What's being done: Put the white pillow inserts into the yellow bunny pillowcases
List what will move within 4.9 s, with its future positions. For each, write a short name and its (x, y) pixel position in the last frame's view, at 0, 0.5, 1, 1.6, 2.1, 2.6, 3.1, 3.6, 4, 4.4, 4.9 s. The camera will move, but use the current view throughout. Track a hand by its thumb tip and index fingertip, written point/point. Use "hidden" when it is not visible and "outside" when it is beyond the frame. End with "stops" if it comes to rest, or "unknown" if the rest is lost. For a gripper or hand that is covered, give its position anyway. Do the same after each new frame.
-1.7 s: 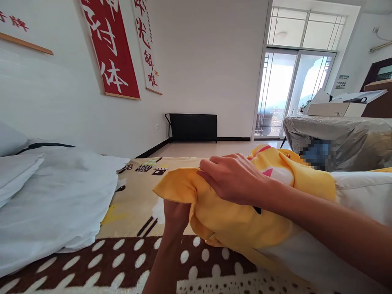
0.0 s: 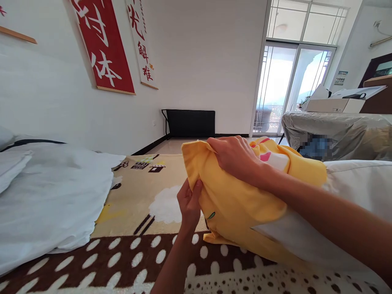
yellow bunny pillowcase: (248, 200) (249, 199) (250, 200) (251, 200) (252, 198) (263, 203) (255, 200) (262, 201) (253, 199) (244, 203) (241, 182)
white pillow insert: (334, 220) (334, 220) (334, 220) (336, 227) (339, 226) (340, 237) (364, 236) stops
left hand: (202, 182)/(203, 178) (195, 181)/(199, 173) (210, 185)/(214, 190) (199, 186)/(207, 197) unknown
right hand: (221, 151)/(216, 155) (221, 150)/(215, 154) (226, 148)/(218, 152) (239, 142)/(233, 146) (236, 141)/(236, 147) (230, 148)/(221, 155) (221, 169)/(218, 166) (280, 164)/(272, 174) (305, 172)/(319, 177) outside (362, 150)/(370, 153)

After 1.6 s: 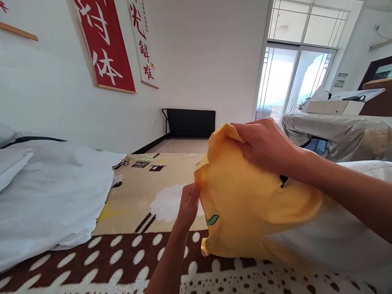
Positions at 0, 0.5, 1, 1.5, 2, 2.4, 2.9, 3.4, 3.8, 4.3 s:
yellow bunny pillowcase: (254, 198) (255, 196) (266, 201) (258, 198) (266, 199) (256, 196) (246, 201) (244, 180) (247, 171) (255, 167)
white pillow insert: (337, 225) (339, 224) (340, 236) (364, 235) (364, 235) (364, 235) (364, 235) (364, 235) (364, 235) (373, 214)
right hand: (242, 141)/(237, 145) (240, 140)/(240, 146) (234, 146)/(225, 153) (227, 166)/(222, 164) (283, 162)/(274, 173) (308, 171)/(320, 176) outside (363, 150)/(371, 154) (364, 162)/(365, 156) (342, 170)/(346, 163)

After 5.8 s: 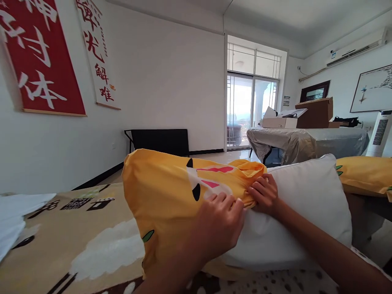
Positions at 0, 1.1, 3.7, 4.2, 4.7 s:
yellow bunny pillowcase: (181, 200) (192, 218) (182, 210) (186, 200) (189, 191)
white pillow insert: (285, 214) (287, 218) (264, 231) (238, 238) (197, 251)
left hand: (242, 208)/(237, 209) (201, 187)/(195, 178) (156, 217)/(157, 224) unknown
right hand: (249, 191)/(250, 194) (222, 245)/(220, 244) unknown

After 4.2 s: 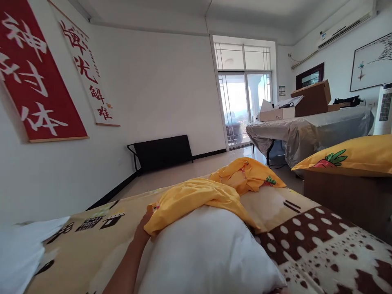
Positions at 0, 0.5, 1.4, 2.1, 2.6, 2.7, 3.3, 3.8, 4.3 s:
yellow bunny pillowcase: (191, 208) (193, 198) (187, 223) (196, 224) (193, 233) (194, 234) (199, 236) stops
white pillow insert: (239, 246) (198, 265) stops

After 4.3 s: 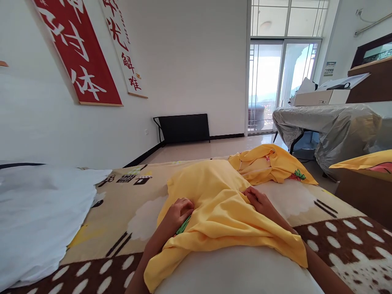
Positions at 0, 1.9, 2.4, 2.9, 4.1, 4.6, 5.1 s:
yellow bunny pillowcase: (217, 212) (222, 214) (216, 192) (213, 187) (210, 191) (209, 185) (207, 182)
white pillow insert: (233, 270) (233, 273) (225, 249) (211, 244) stops
left hand: (195, 209)/(194, 211) (190, 209)/(194, 204) (185, 218)/(186, 216) (171, 211)/(171, 198) (139, 256)/(148, 245) (113, 204)/(107, 195) (109, 201)/(108, 197)
right hand: (246, 194)/(245, 199) (251, 203)/(247, 182) (255, 197)/(246, 190) (253, 206)/(247, 190) (250, 241)/(238, 224) (253, 201)/(247, 205) (277, 186)/(271, 184)

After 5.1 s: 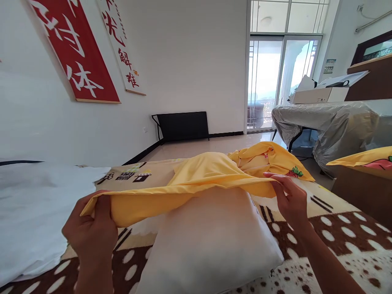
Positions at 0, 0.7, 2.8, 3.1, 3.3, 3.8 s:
yellow bunny pillowcase: (205, 178) (197, 162) (205, 152) stops
white pillow insert: (208, 237) (208, 237) (206, 191) (206, 198) (215, 212) (216, 213)
left hand: (108, 196)/(107, 192) (143, 143)/(139, 141) (142, 191)/(145, 196) (136, 194)/(142, 196) unknown
right hand: (273, 181)/(268, 180) (247, 137)/(248, 139) (262, 175)/(257, 165) (270, 173)/(261, 165) (271, 185)/(259, 189) (240, 213)/(238, 222)

